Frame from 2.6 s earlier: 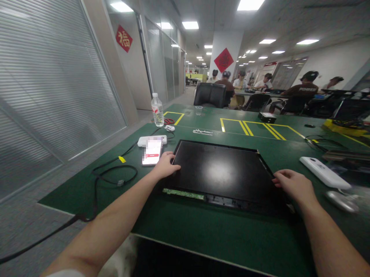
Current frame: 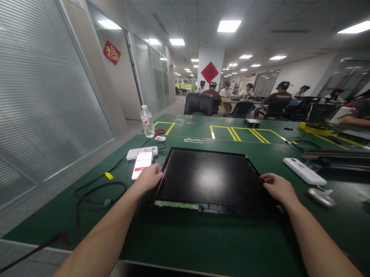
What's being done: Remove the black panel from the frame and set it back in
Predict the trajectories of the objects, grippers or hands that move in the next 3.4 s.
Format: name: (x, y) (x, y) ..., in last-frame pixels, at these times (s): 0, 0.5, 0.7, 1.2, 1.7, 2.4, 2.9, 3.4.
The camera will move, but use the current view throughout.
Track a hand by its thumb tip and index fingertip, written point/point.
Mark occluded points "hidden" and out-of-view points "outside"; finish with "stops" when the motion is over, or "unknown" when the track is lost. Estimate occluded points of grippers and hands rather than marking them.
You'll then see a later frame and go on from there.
left hand: (160, 173)/(159, 176) (168, 164)/(163, 162) (167, 164)/(163, 161) (168, 164)/(161, 159) (171, 164)/(170, 159) (172, 166)/(171, 161) (171, 166)/(171, 160) (173, 161)/(171, 158)

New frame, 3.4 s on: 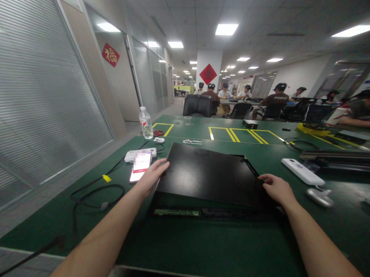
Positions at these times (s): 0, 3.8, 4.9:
black flat display panel: (208, 173) (286, 164) (277, 159)
left hand: (172, 162)/(170, 160) (176, 184)/(178, 180) (175, 180)/(177, 176)
right hand: (265, 185)/(259, 179) (285, 175)/(304, 175) (288, 173)/(297, 168)

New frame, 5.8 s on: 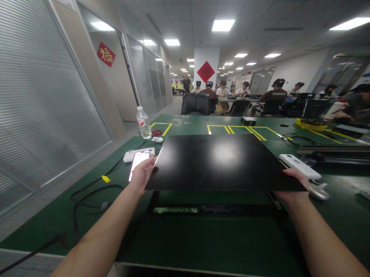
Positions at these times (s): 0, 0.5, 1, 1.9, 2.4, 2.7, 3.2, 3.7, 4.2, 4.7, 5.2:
black flat display panel: (217, 162) (205, 162) (199, 163) (203, 169) (207, 171) (208, 171) (209, 171) stops
left hand: (157, 157)/(168, 156) (152, 161)/(154, 154) (154, 160)/(158, 151) (161, 164)/(164, 157) (165, 166)/(168, 158) (165, 166)/(169, 157) (167, 167)/(170, 159) (167, 169)/(169, 162) (167, 171)/(169, 163) (166, 172)/(167, 159) (165, 172)/(166, 160)
right hand: (282, 169)/(272, 156) (262, 169)/(251, 158) (257, 173)/(255, 163) (261, 172)/(261, 169) (262, 172)/(264, 171) (263, 172)/(265, 171) (264, 172)/(264, 172) (262, 175)/(261, 175) stops

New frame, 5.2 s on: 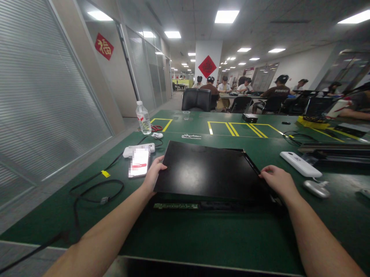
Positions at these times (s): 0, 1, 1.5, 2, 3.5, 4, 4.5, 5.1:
black flat display panel: (209, 170) (209, 170) (210, 172) (211, 177) (210, 177) (210, 177) (210, 177) (210, 172)
left hand: (165, 167)/(166, 156) (167, 167)/(167, 157) (169, 163)/(167, 160) (170, 172)/(165, 172) (172, 176)/(170, 169) (160, 176)/(158, 179) (159, 174)/(159, 177) (164, 164)/(159, 166)

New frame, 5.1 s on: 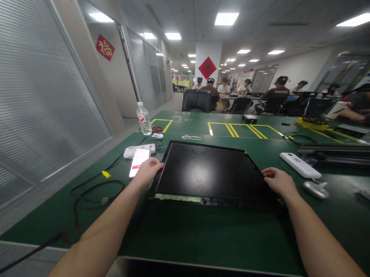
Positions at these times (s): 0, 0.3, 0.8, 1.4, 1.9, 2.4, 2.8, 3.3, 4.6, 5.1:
black flat display panel: (210, 172) (210, 170) (210, 169) (211, 168) (210, 168) (209, 168) (209, 169) (209, 168) (210, 166) (213, 163)
left hand: (164, 164)/(159, 166) (166, 162)/(160, 162) (166, 160)/(164, 161) (169, 162)/(165, 156) (171, 160)/(169, 159) (171, 162)/(170, 160) (171, 163)/(169, 161) (169, 166)/(170, 160) (173, 163)/(169, 157) (171, 161)/(168, 154)
right hand: (266, 179)/(262, 175) (266, 179)/(261, 175) (266, 179)/(261, 175) (266, 179)/(261, 175) (265, 179)/(260, 175) (264, 179)/(260, 175) (264, 179)/(260, 175) (265, 179)/(260, 175) (261, 173)/(257, 170) (261, 167)/(259, 172)

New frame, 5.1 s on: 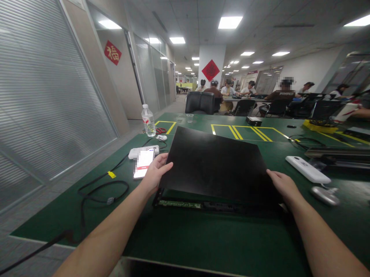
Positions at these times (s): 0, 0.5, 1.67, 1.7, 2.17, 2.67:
black flat display panel: (217, 165) (218, 162) hidden hidden (301, 162) (302, 163)
left hand: (175, 163)/(171, 156) (169, 160)/(167, 154) (179, 171)/(178, 164) (179, 172)/(179, 165) (171, 176)/(177, 176) (173, 176)/(176, 179)

